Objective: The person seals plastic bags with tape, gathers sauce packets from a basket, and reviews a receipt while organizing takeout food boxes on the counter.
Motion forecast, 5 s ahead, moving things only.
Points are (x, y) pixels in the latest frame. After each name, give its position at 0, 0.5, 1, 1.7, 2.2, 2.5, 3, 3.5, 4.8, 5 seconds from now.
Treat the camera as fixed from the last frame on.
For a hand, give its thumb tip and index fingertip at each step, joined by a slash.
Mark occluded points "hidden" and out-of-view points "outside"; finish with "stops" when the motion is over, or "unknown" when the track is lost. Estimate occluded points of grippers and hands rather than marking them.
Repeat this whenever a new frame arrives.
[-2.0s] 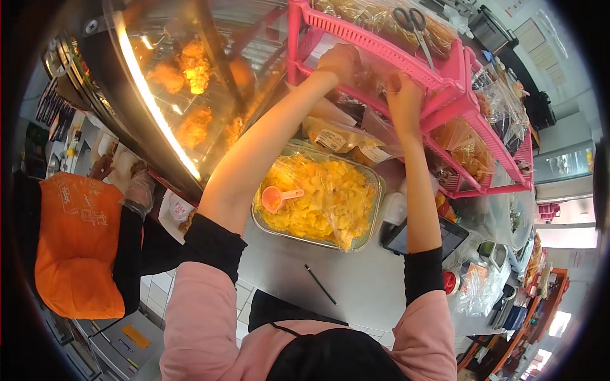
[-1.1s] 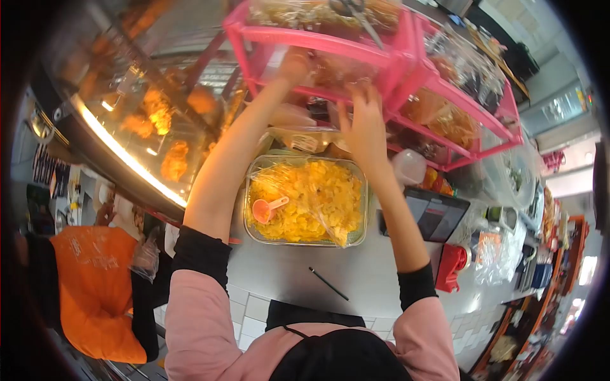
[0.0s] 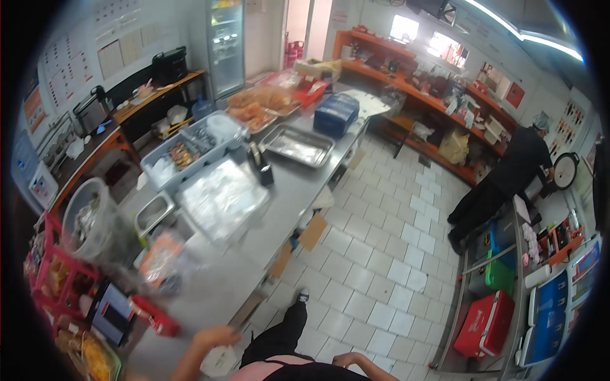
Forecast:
left hand: (244, 334)/(235, 336) (340, 226)/(323, 235) (383, 137)/(381, 141) (330, 83)/(329, 83) (312, 82)/(310, 80) (310, 86)/(312, 84) (313, 78)/(315, 82) (311, 87)/(313, 82) (312, 82)/(308, 78) (315, 75)/(311, 74)
right hand: (336, 373)/(333, 373) (381, 250)/(384, 259) (391, 141)/(389, 143) (326, 81)/(328, 79) (324, 84)/(326, 83) (324, 82)/(325, 81) (323, 85)/(324, 82) (321, 87)/(323, 85) (313, 91)/(312, 90) (312, 87)/(312, 85)

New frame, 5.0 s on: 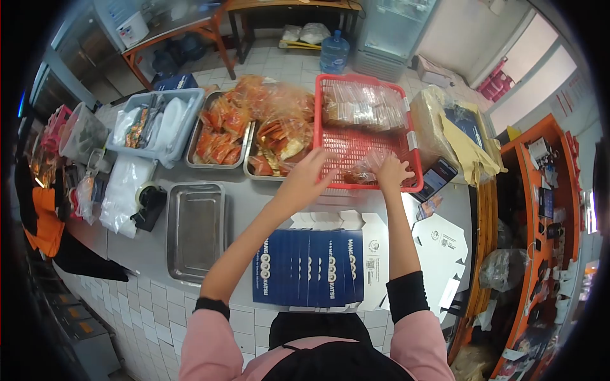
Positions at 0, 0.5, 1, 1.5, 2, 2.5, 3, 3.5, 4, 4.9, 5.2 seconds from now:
bunch of clear sauce packets: (367, 168) (366, 167) (380, 156) (326, 146) (126, 257) (96, 268) (64, 238) (52, 225) (48, 214) (44, 200) (44, 200)
left hand: (335, 172)/(334, 160) (227, 288)/(229, 282) (227, 336)/(227, 332) (301, 372)/(302, 371) (266, 368)/(269, 366) (191, 348)/(194, 346) (153, 334)/(157, 332) (130, 313)/(135, 314) (91, 272)/(93, 271) (99, 275)/(98, 274) (98, 274)/(95, 271)
right hand: (381, 167)/(386, 163) (377, 164)/(380, 160) (388, 156)/(397, 153) (341, 138)/(357, 127) (120, 253)/(119, 243) (92, 266)/(91, 259) (61, 236)/(61, 232) (51, 224)/(49, 220) (45, 210)/(44, 206) (42, 196)/(41, 194) (41, 197)/(41, 194)

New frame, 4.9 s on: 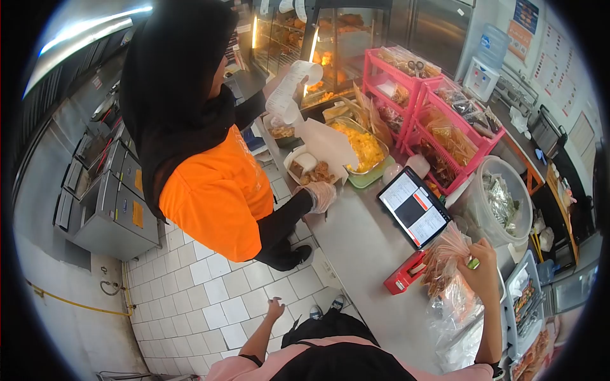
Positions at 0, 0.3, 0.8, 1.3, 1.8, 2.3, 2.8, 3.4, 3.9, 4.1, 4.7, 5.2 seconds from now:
bunch of clear sauce packets: (445, 257) (451, 265) (450, 299) (430, 364) (431, 375) (438, 366) (439, 347) (410, 138) (375, 84) (377, 84) (382, 83) (398, 93)
left hand: (284, 305)/(280, 298) (289, 309)/(284, 299) (278, 311)/(275, 301) (266, 320)/(268, 311) (260, 355)/(260, 352) (263, 374)/(266, 369) (269, 346)/(270, 341) (294, 233)/(297, 230) (280, 239)/(280, 234) (254, 269)/(252, 265) (273, 239)/(272, 240) (282, 251)/(283, 257)
right hand: (461, 261)/(470, 259) (468, 268)/(474, 264) (467, 305)/(472, 303) (443, 375)/(448, 378) outside (450, 375)/(458, 377) (454, 354)/(461, 355) (423, 134)/(433, 135) (381, 82)/(385, 83) (381, 80)/(385, 80) (387, 81)/(391, 78) (394, 125)/(391, 120)

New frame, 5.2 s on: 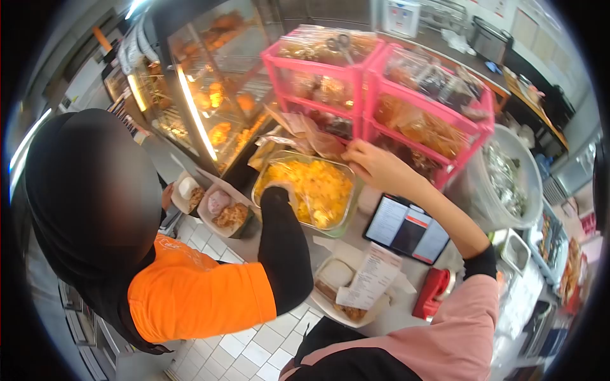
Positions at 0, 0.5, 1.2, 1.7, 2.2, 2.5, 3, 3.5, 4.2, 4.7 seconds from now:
takeout box of fried chicken and rice: (343, 290) (343, 290) (343, 290) (343, 290) (343, 290) (348, 291) (350, 299) (360, 313) stops
long printed receipt: (372, 277) (372, 277) (372, 277) (372, 277) (372, 277) (364, 276) (357, 280) (365, 297) (420, 338) (428, 337)
red tape dispenser: (433, 293) (433, 293) (434, 294) (441, 280) stops
left hand: (297, 333)/(301, 332) (319, 362)/(313, 365) (427, 325)/(425, 318) (416, 342)/(416, 335) (346, 327)/(341, 319) (357, 321)/(349, 311) (360, 319)/(353, 311) (357, 316)/(330, 301) (421, 340)/(412, 328) (414, 321)/(410, 308)
right hand: (356, 169)/(349, 161) (400, 380)/outside outside (425, 364)/(420, 366) (396, 292)/(391, 293) (387, 289)/(385, 290) (375, 301)/(380, 297) (418, 318)/(413, 319) (432, 353)/(432, 346) (441, 341)/(447, 334)

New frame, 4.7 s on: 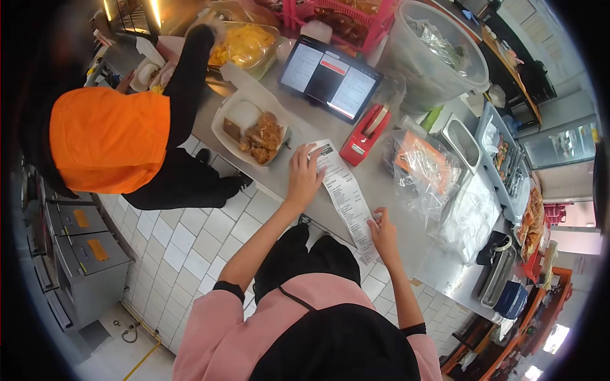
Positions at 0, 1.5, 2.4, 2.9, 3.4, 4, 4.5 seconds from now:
takeout box of fried chicken and rice: (252, 131) (252, 131) (252, 131) (261, 136) (322, 200) (445, 267) (446, 268)
long printed receipt: (347, 200) (337, 187) (357, 187) (365, 193) stops
left hand: (328, 176)/(318, 148) (341, 222)/(332, 178) (256, 133)/(257, 130) (225, 122)/(223, 117) (271, 186)/(269, 174) (436, 256)/(435, 244) (440, 249)/(432, 242)
right hand: (369, 222)/(377, 212) (362, 222)/(356, 213) (385, 223)/(383, 209) (290, 149)/(292, 155) (358, 221)/(359, 218) (458, 278)/(448, 281) (464, 273)/(454, 271)

